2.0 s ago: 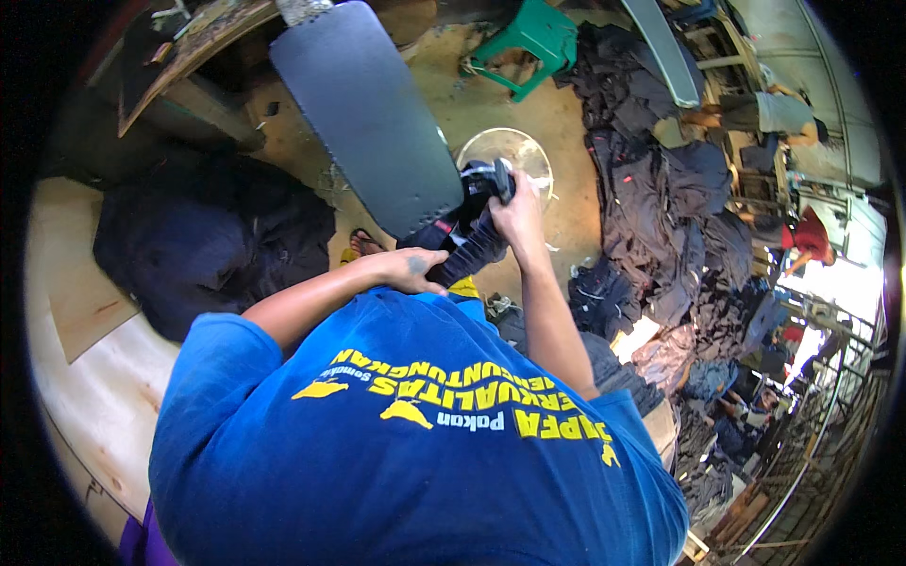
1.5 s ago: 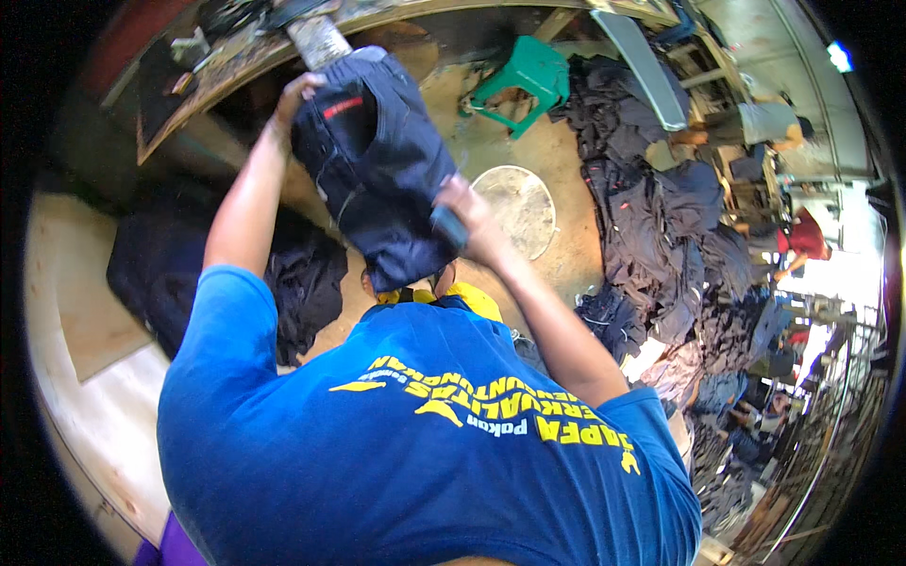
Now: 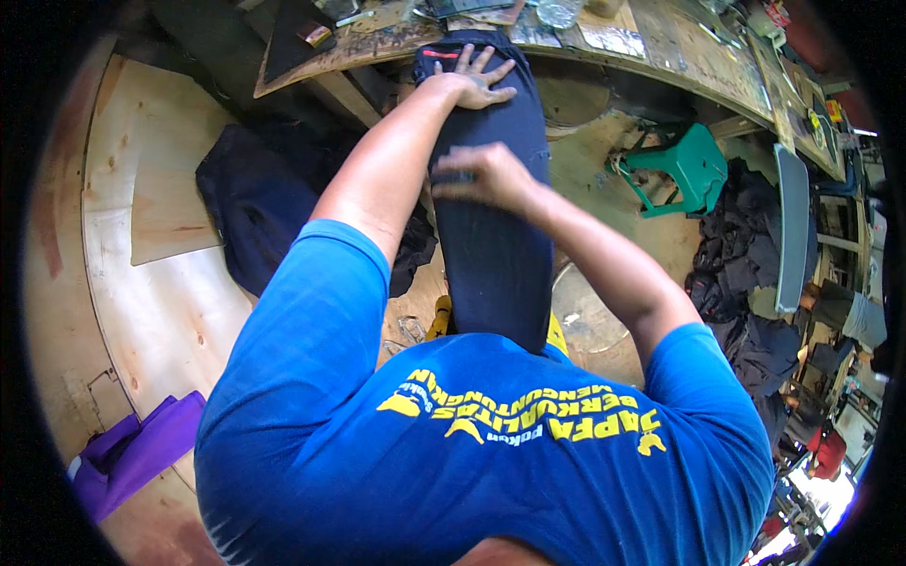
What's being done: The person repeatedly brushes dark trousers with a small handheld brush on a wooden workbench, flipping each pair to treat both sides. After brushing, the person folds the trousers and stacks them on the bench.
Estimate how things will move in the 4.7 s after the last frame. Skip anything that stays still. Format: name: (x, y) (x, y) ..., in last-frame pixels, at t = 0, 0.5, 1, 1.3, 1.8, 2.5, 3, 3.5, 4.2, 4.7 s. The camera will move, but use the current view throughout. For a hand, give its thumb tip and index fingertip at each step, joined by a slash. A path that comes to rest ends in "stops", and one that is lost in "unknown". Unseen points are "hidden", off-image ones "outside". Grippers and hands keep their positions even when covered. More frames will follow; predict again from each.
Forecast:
small dark handheld brush: (453, 178) (457, 191) (468, 146) (490, 326) (493, 316) (515, 139) (581, 314) (545, 366) (585, 392) (471, 280)
dark navy trousers with red label: (491, 198) (495, 187) (493, 196) (494, 187) (491, 197) (486, 211) (487, 204) (494, 247) (510, 307) (493, 217)
right hand: (446, 196)/(441, 175) (457, 209)/(456, 198) (467, 196)/(465, 184) (493, 330)/(480, 314) (488, 316)/(486, 300) (494, 164)/(496, 144) (562, 309)/(562, 295) (536, 366)/(554, 348) (579, 388)/(591, 379) (495, 287)/(473, 261)

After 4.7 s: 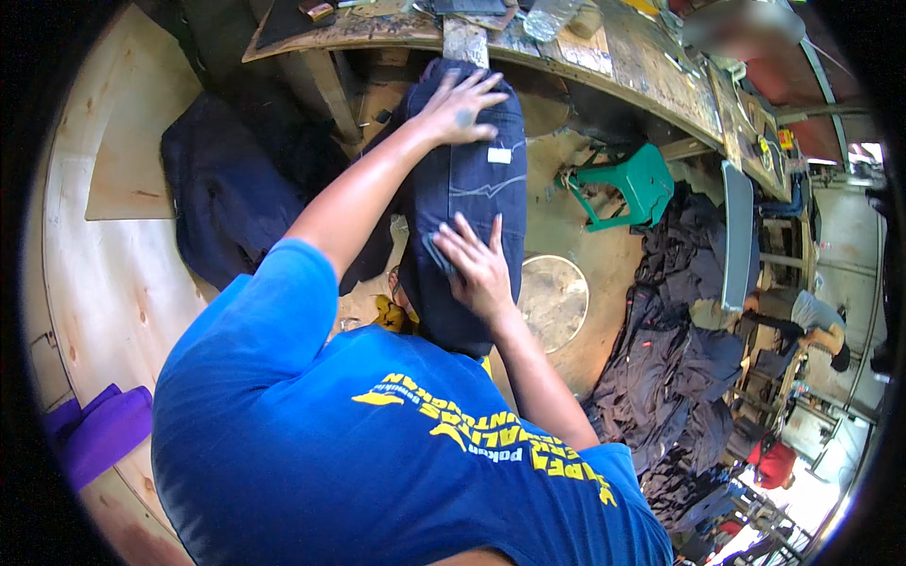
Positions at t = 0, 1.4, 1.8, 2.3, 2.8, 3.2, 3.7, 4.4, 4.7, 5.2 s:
small dark handheld brush: (440, 255) (447, 172) (434, 234) (456, 182) (470, 220) (482, 214) (481, 356) (603, 316) (485, 316) (444, 259)
dark navy trousers with red label: (464, 198) (469, 223) (463, 195) (461, 230) (458, 221) (461, 244) (473, 263) (474, 225) (462, 217) (465, 202)
left hand: (494, 138)/(500, 98) (507, 116)/(512, 84) (463, 102)/(468, 62) (500, 125)/(488, 77) (508, 123)/(484, 70) (506, 123)/(483, 72) (531, 182)/(512, 132) (502, 151)/(512, 114) (490, 157)/(489, 113) (508, 120)/(513, 84)
right hand: (463, 265)/(446, 234) (438, 213)/(430, 193) (438, 250)/(428, 234) (447, 235)/(439, 214) (462, 248)/(457, 226) (465, 237)/(463, 214) (477, 357)/(477, 344) (592, 318)/(602, 312) (478, 321)/(481, 303) (437, 269)/(433, 249)

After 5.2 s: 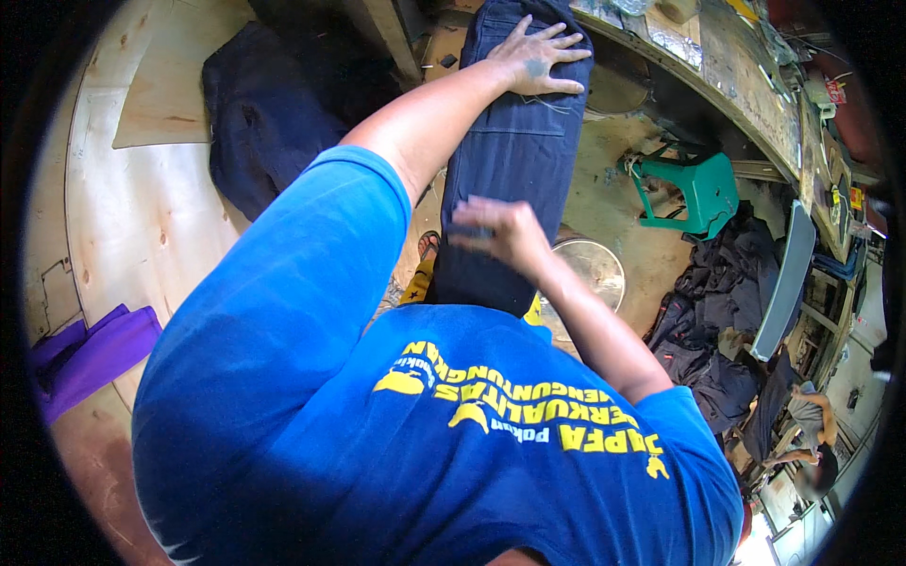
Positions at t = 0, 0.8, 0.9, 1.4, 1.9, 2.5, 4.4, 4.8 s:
small dark handheld brush: (471, 231) (492, 159) (483, 237) (492, 275) (510, 259) (561, 54) (540, 260) (567, 116)
dark navy trousers with red label: (512, 170) (500, 187) (505, 168) (507, 160) (511, 155) (508, 147) (506, 201) (508, 167)
left hand: (576, 90)/(588, 51) (552, 73)/(559, 33) (550, 72)/(556, 31) (552, 52)/(541, 23) (550, 46)/(536, 10) (544, 46)/(534, 8) (543, 188)/(542, 112) (567, 78)/(553, 15)
right hand: (462, 240)/(461, 216) (476, 184)/(478, 161) (472, 240)/(472, 215) (484, 278)/(479, 253) (503, 254)/(500, 233) (540, 77)/(545, 67) (540, 247)/(568, 229) (531, 127)/(540, 99)

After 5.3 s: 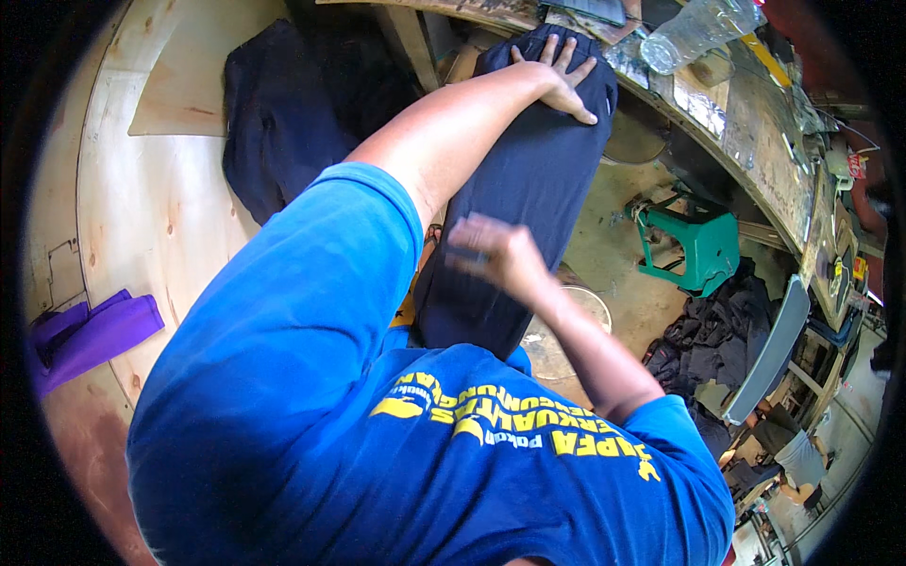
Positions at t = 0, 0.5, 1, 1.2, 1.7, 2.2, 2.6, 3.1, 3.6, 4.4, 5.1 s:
small dark handheld brush: (467, 253) (465, 310) (460, 341) (537, 158) (562, 149) (561, 166) (508, 273) (521, 155) (505, 388) stops
dark navy trousers with red label: (521, 191) (519, 205) (509, 218) (505, 223) (505, 213) (502, 216) (504, 209) (505, 205) (504, 219) (491, 273) (478, 282)
right hand: (465, 264)/(460, 239) (465, 312)/(455, 290) (466, 336)/(451, 312) (494, 241)/(493, 226) (526, 187)/(531, 169) (532, 195)/(537, 174) (495, 281)/(495, 258) (500, 189)/(505, 179) (509, 391)/(508, 371) (487, 390)/(516, 393) (494, 386)/(515, 380)

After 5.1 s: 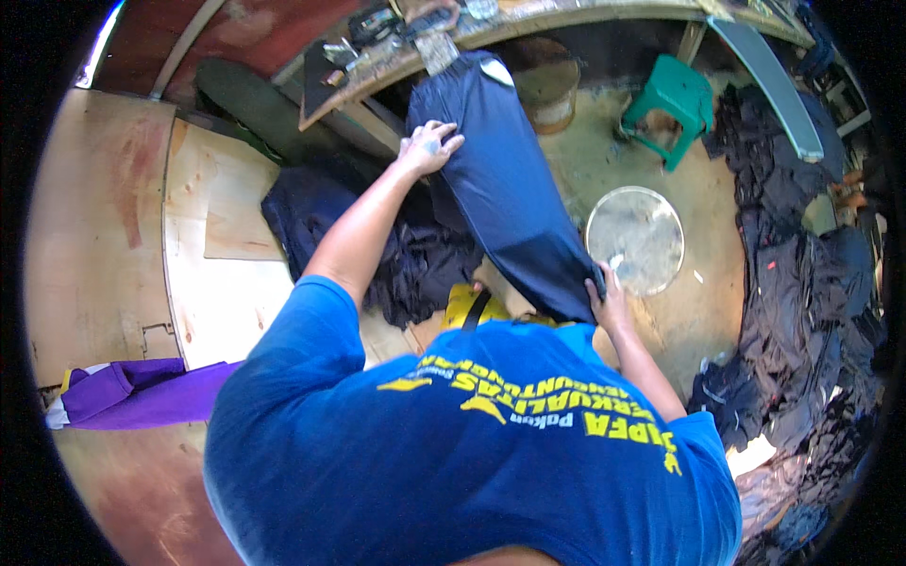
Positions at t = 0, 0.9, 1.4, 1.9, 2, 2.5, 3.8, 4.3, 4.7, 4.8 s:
small dark handheld brush: (599, 282) (629, 237) (643, 214) (467, 118) stops
dark navy trousers with red label: (495, 191) (527, 246) (459, 297) (383, 269) (385, 266) (392, 237) (403, 259) (396, 236) (385, 227) (380, 246)
left hand: (460, 143)/(448, 119) (511, 223)/(494, 201) (433, 309)/(437, 298) (414, 248)/(416, 260) (411, 227)/(422, 246) (373, 228)/(364, 226) (313, 203)/(307, 199) (324, 213)/(318, 204) (336, 252)/(351, 235) (323, 212)/(327, 206)
right hand: (588, 283)/(600, 262) (649, 362)/(664, 344) (620, 219)/(635, 206) (434, 179)/(437, 136) (418, 252)/(429, 220) (426, 225)/(425, 198) (430, 250)/(435, 253) (417, 228)/(422, 232) (402, 188)/(408, 207) (390, 220)/(402, 216)

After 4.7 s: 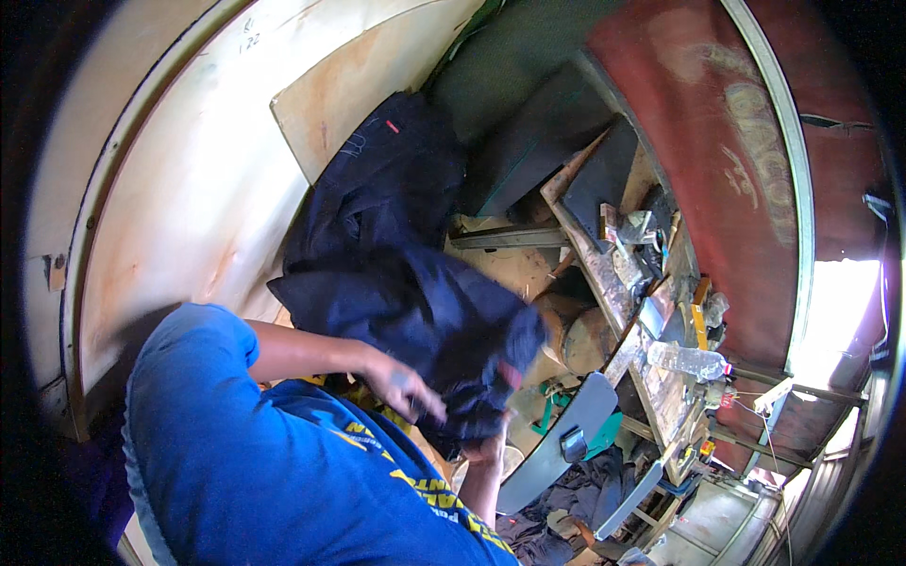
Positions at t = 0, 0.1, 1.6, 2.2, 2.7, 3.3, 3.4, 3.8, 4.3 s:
dark navy trousers with red label: (439, 368) (417, 377) (415, 381) (411, 348) (398, 354) (401, 359) (391, 351) (400, 338) (402, 364)
left hand: (420, 408)/(440, 399) (440, 312)/(446, 302) (417, 302)/(434, 303) (409, 140)/(403, 132) (413, 184)/(410, 160) (380, 415)/(398, 416) (433, 234)/(438, 206) (397, 267)/(422, 254) (377, 383)/(393, 359)
right hand: (501, 410)/(474, 396) (464, 410)/(463, 394) (477, 417)/(459, 407) (426, 420)/(434, 406) (434, 422)/(434, 409) (439, 433)/(438, 417) (426, 432)/(425, 416) (414, 416)/(417, 401) (400, 430)/(404, 409)

